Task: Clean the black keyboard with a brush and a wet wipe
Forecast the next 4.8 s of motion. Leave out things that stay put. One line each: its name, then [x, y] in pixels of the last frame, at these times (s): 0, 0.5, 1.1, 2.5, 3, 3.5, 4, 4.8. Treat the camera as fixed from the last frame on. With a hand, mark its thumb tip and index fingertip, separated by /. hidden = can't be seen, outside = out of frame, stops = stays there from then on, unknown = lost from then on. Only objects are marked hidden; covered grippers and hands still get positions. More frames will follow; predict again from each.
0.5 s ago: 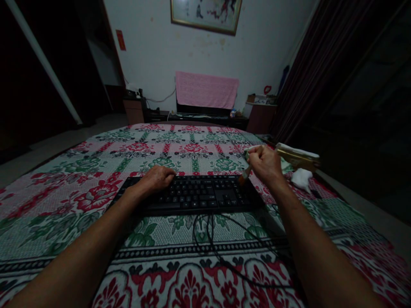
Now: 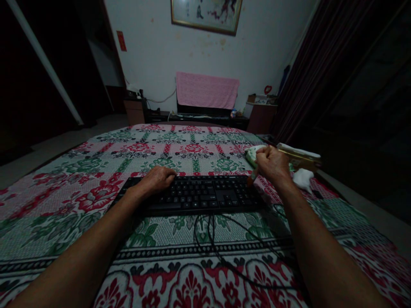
wooden-handled brush: [256, 170] [263, 168] [263, 170] [229, 176] [250, 176] [254, 175] [265, 174] [251, 178]
right hand: [262, 155]/[257, 154] [267, 156]/[264, 154] [266, 158]/[262, 156] [235, 161]/[232, 160] [255, 161]/[249, 159] [259, 160]/[253, 158] [267, 158]/[263, 157] [254, 163]/[249, 161]

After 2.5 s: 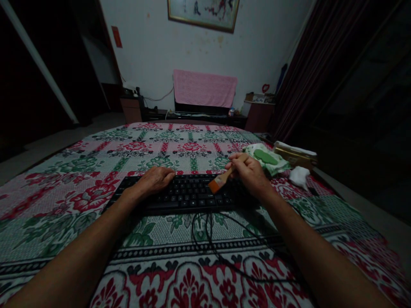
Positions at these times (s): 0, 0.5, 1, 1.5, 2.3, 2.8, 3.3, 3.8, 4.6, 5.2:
wooden-handled brush: [227, 175] [248, 174] [251, 173] [262, 172] [248, 176] [257, 174] [262, 170] [269, 169] [256, 174] [268, 171]
left hand: [175, 173]/[172, 182] [175, 174]/[174, 181] [175, 175]/[176, 178] [174, 175]/[176, 178] [175, 175]/[176, 177] [183, 175]/[179, 176] stops
right hand: [232, 159]/[230, 158] [252, 159]/[247, 157] [256, 158]/[251, 156] [264, 156]/[260, 155] [251, 161]/[246, 159] [260, 160]/[256, 157] [260, 162]/[259, 160] [263, 163]/[262, 160] [255, 167]/[251, 164] [265, 166]/[261, 162]

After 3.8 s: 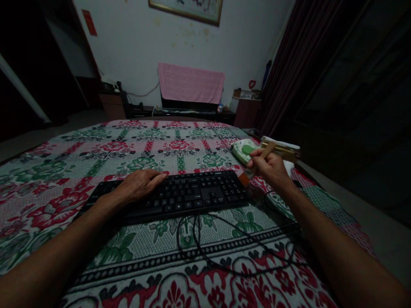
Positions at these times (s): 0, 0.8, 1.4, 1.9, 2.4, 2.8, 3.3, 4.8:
wooden-handled brush: [256, 164] [243, 170] [255, 166] [254, 166] [240, 173] [243, 171] [253, 168] [230, 164]
black wired keyboard: [170, 196] [170, 196] [170, 196] [170, 196] [170, 196] [170, 196] [169, 195] [160, 183]
left hand: [166, 175]/[164, 180] [166, 175]/[164, 180] [166, 175]/[164, 179] [166, 175]/[164, 179] [166, 175]/[164, 179] [166, 176]/[165, 179] [170, 192]/[168, 172] [160, 200]/[173, 168]
right hand: [250, 159]/[249, 156] [242, 164]/[239, 161] [252, 162]/[248, 158] [251, 161]/[247, 157] [237, 166]/[234, 164] [240, 166]/[236, 163] [249, 164]/[244, 160] [229, 155]/[228, 162]

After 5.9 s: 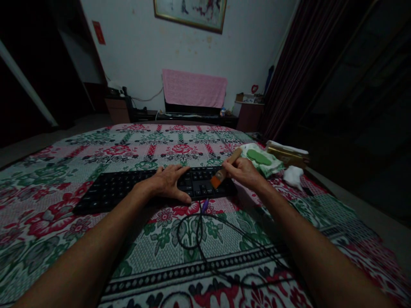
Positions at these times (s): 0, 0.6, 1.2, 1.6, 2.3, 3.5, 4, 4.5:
wooden-handled brush: [226, 168] [224, 168] [218, 168] [223, 168] [233, 165] [230, 170] [231, 170] [239, 164]
right hand: [223, 163]/[224, 170] [221, 163]/[223, 172] [214, 164]/[220, 178] [221, 164]/[226, 176] [231, 159]/[232, 170] [231, 163]/[230, 171] [230, 164]/[230, 172] [239, 158]/[237, 167]

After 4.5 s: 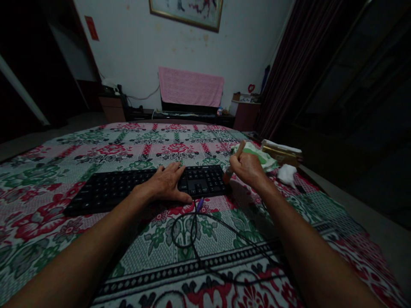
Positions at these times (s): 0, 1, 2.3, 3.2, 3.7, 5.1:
wooden-handled brush: [234, 163] [230, 160] [233, 166] [226, 164] [228, 169] [223, 166]
left hand: [190, 200]/[186, 167] [191, 197]/[187, 174] stops
right hand: [234, 158]/[232, 166] [228, 157]/[228, 163] [231, 160]/[231, 169] [225, 160]/[226, 171] [226, 164]/[228, 174] [222, 160]/[222, 173]

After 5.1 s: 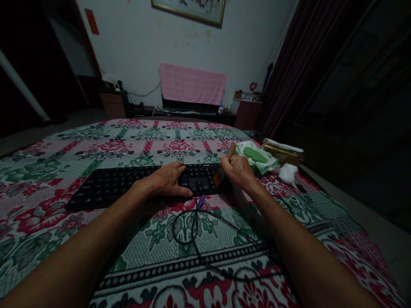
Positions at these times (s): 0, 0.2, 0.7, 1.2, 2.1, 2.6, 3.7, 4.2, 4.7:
wooden-handled brush: [225, 164] [225, 166] [220, 160] [220, 163] [222, 160] [210, 160] [213, 170] [209, 161] [210, 166]
right hand: [223, 158]/[224, 171] [223, 160]/[224, 172] [217, 156]/[214, 161] [216, 157]/[216, 169] [218, 153]/[215, 162] [209, 160]/[204, 160] [212, 163]/[210, 174] [207, 159]/[203, 164] [210, 160]/[205, 170]

